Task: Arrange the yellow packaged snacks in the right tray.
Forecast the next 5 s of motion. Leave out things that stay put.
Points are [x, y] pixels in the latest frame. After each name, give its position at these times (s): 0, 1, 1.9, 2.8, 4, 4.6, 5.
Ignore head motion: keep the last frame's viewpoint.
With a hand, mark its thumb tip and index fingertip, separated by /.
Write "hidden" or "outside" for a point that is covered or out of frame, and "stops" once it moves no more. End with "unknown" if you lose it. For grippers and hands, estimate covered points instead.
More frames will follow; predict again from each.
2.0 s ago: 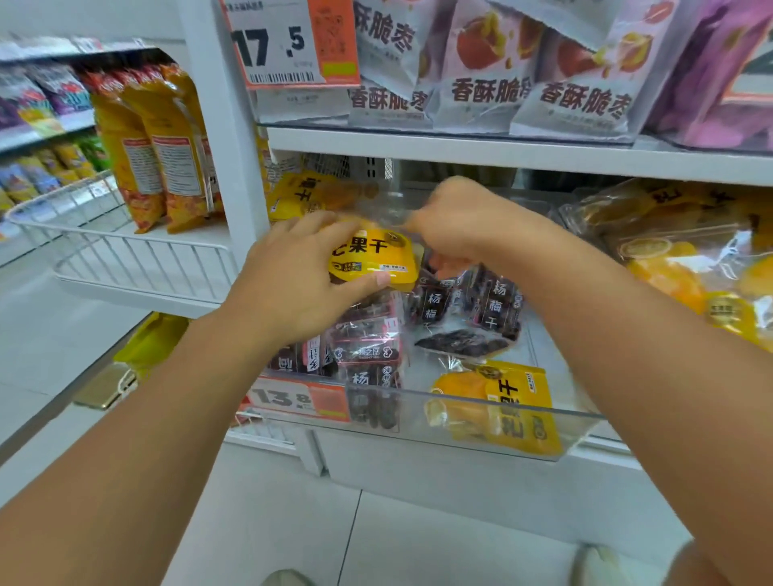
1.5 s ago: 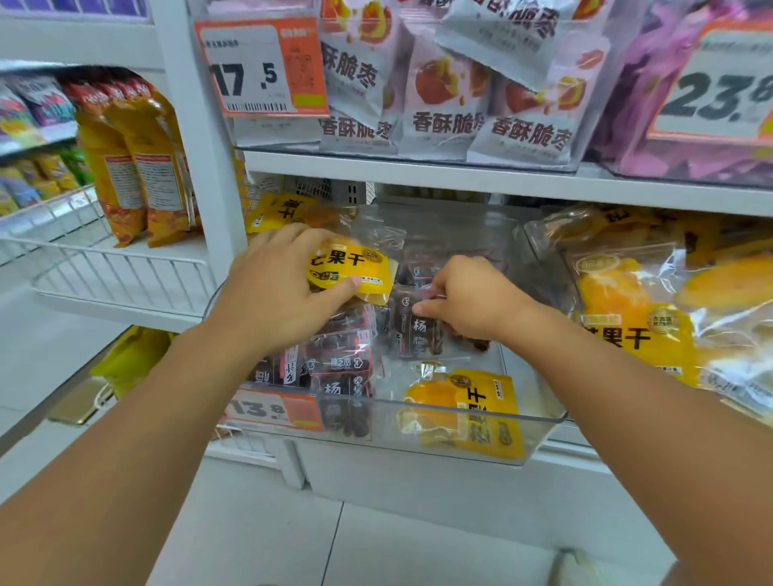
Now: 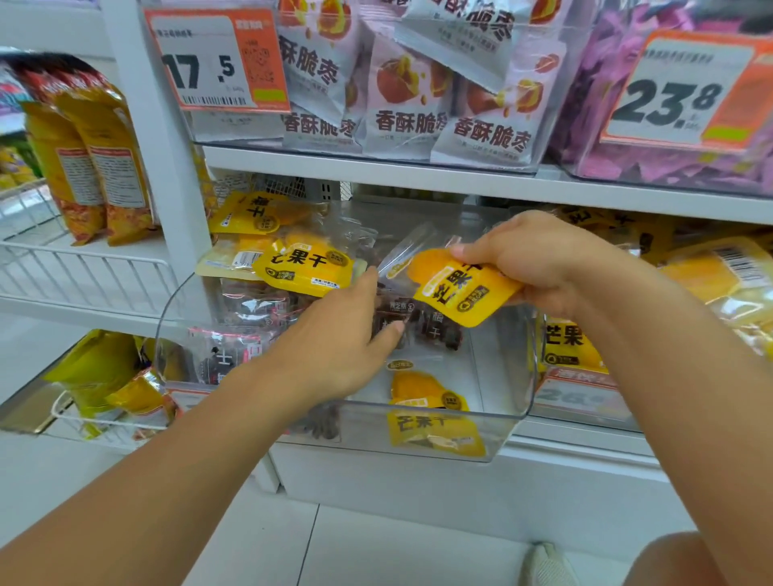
yellow dried mango packet: [444, 278] [296, 335] [271, 377] [227, 339] [199, 326] hidden hidden
yellow dried mango packet: [429, 411] [429, 411] [425, 409] [310, 294] hidden [394, 395] [394, 395]
left hand: [403, 323]/[385, 264] [303, 303]/[322, 265] [340, 360]/[332, 247] [259, 277]/[248, 231] [500, 397]/[487, 348] [658, 391]/[619, 357] [605, 375]/[592, 351]
right hand: [448, 252]/[456, 257] [412, 409]/[382, 337] [397, 364]/[430, 353] [325, 290]/[334, 266] [488, 346]/[488, 335] [682, 405]/[678, 397] outside

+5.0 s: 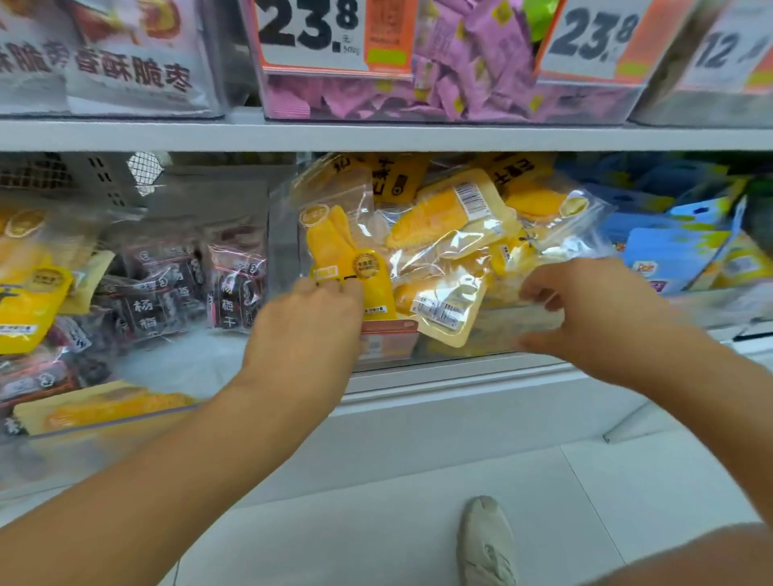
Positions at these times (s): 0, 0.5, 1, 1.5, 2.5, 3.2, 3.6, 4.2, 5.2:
clear plastic tray of mango packets: [441, 290] [434, 292] [436, 291] [456, 322] stops
yellow dried mango packet: [444, 220] [444, 220] [444, 220] [444, 220] [526, 200] [480, 208] stops
dark dried bayberry packet: hidden hidden hidden hidden hidden [430, 326] [415, 286] [411, 287] [421, 259]
left hand: [368, 322]/[350, 302] [377, 332]/[335, 315] [392, 323]/[345, 321] [397, 382]/[351, 376] [437, 326]/[341, 190] [413, 291]/[423, 195] [390, 257]/[408, 201] [391, 258]/[404, 198] [349, 209]/[400, 188]
right hand: [505, 340]/[516, 313] [474, 333]/[469, 313] [479, 315]/[463, 317] [493, 363]/[484, 356] [553, 206]/[559, 208] [433, 336]/[446, 347] [437, 302]/[433, 289] [414, 310]/[386, 269] [485, 196]/[510, 223]

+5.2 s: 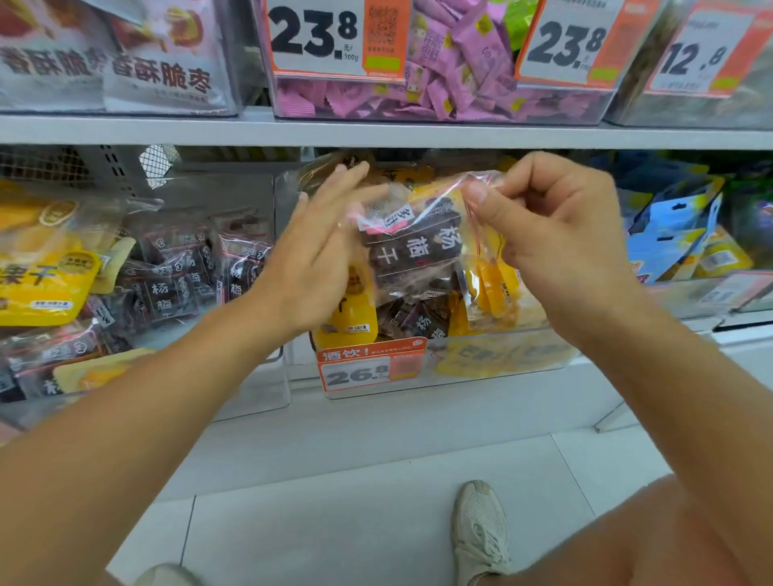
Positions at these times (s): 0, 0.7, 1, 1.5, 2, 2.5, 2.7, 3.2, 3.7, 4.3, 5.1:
yellow dried mango packet: [46, 268] [46, 268] [46, 268] [46, 268] [46, 268] [46, 268] [46, 268] [46, 268] [46, 268] [46, 268] [72, 267]
dark dried bayberry packet: [413, 242] [343, 230] [367, 232] [390, 237] [374, 227] [293, 234] [156, 285] [23, 225] [87, 227] [124, 230] [149, 303]
dark dried bayberry packet: [417, 318] [417, 318] [417, 318] [415, 307] [432, 309] [364, 227] [216, 234] [47, 246] [126, 251] [147, 245] [153, 320]
left hand: [351, 199]/[396, 180] [327, 218]/[330, 220] [352, 224]/[350, 225] [380, 234]/[370, 227] [371, 220]/[354, 220] [254, 201]/[275, 220] [123, 189]/[209, 242] [123, 307]/[48, 190] [148, 316]/[100, 215] [38, 244]/[7, 166] [56, 371]/[21, 270]
right hand: [469, 187]/[490, 210] [428, 321]/[436, 303] [429, 324]/[426, 270] [448, 307]/[429, 294] [475, 292]/[467, 271] [406, 194]/[387, 179] [289, 208]/[283, 203] [90, 226]/[94, 193] [104, 315]/[166, 218] [147, 280]/[162, 203] [140, 345]/[181, 272]

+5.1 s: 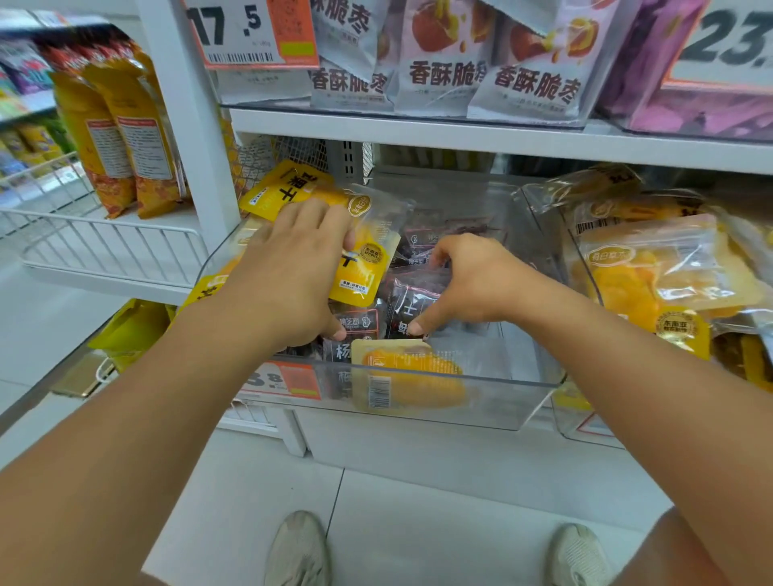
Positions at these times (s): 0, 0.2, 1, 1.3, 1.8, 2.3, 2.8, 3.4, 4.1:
yellow dried mango packet: [360, 251] [359, 252] [354, 258] [347, 261] stops
left hand: [350, 341]/[350, 250] [343, 344]/[354, 246] [341, 322]/[340, 210] [306, 291]/[314, 214] [342, 285]/[320, 209] [425, 288]/[412, 254] [671, 336]/[650, 316] [685, 399]/[762, 213] [672, 373]/[702, 241]
right hand: [410, 333]/[435, 270] [394, 321]/[429, 278] [357, 335]/[405, 340] [336, 342]/[371, 340] [380, 378]/[406, 376] [476, 322]/[468, 310] [726, 281]/[748, 289] [772, 356]/[732, 335] [675, 391]/[672, 362]

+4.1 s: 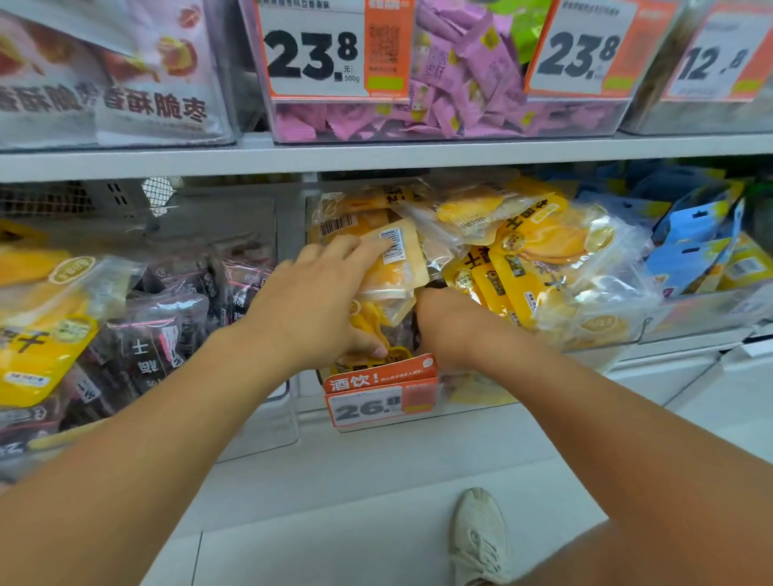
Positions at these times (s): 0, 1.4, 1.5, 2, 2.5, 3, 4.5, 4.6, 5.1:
dark dried bayberry packet: hidden [212, 303] [190, 301] [189, 280] [191, 253] [226, 296] hidden hidden hidden
dark dried bayberry packet: hidden [79, 240] [63, 251] [82, 329] [94, 333] [148, 322] [136, 322] stops
yellow dried mango packet: hidden hidden hidden hidden hidden hidden [360, 261] [365, 261] [392, 273]
left hand: [393, 351]/[393, 230] [160, 207]/[183, 204] [111, 225]/[125, 215] [132, 340]/[143, 329] [128, 348]/[121, 313] [193, 344]/[179, 283] [348, 326]/[336, 263] [366, 345]/[348, 273] [384, 312]/[350, 203]
right hand: [421, 360]/[418, 336] [220, 294]/[234, 265] [187, 292]/[198, 244] [212, 249]/[208, 251] [222, 228]/[210, 233] [236, 261]/[227, 252] [439, 316]/[367, 240] [422, 304]/[362, 241] [438, 267]/[464, 296]

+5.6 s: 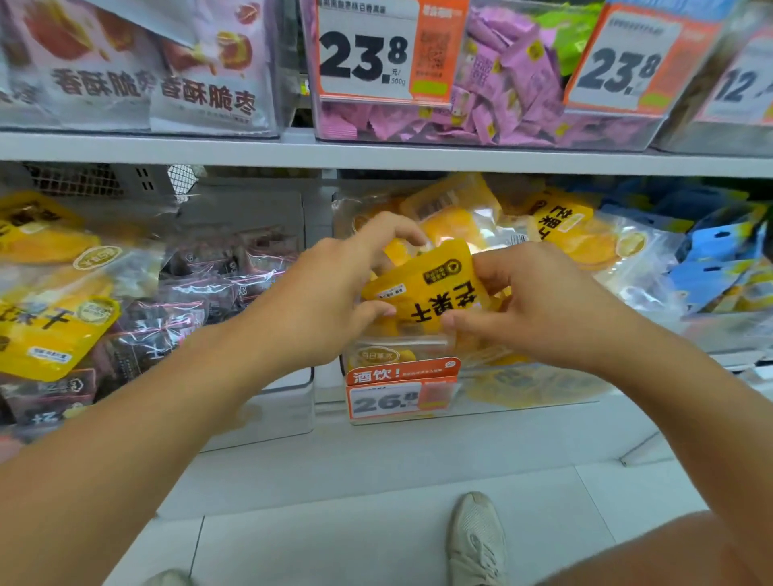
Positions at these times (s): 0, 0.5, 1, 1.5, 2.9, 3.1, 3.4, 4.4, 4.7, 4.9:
yellow dried mango packet: [432, 294] [497, 222] [450, 307] [531, 222] hidden hidden hidden hidden hidden hidden
yellow dried mango packet: [453, 217] [408, 288] [412, 274] [443, 294] [441, 296] [445, 256] [411, 225] [380, 235] [387, 235] [392, 259]
yellow dried mango packet: hidden hidden hidden hidden hidden hidden [391, 311] [391, 311] [398, 313] [424, 298]
left hand: [401, 312]/[422, 242] [357, 257]/[376, 238] [405, 298]/[397, 229] [400, 341]/[401, 340] [423, 307]/[404, 316] [435, 306]/[402, 282] [370, 219]/[376, 228] [338, 234]/[347, 239] [346, 236]/[354, 243] [369, 269]/[373, 282]
right hand: [441, 318]/[457, 307] [533, 202]/[538, 211] [439, 331]/[426, 274] [557, 237]/[553, 177] [447, 243]/[426, 250] [507, 209]/[470, 206] [483, 207]/[461, 212] [465, 358]/[464, 359] [465, 318]/[468, 333] [438, 250]/[445, 262]

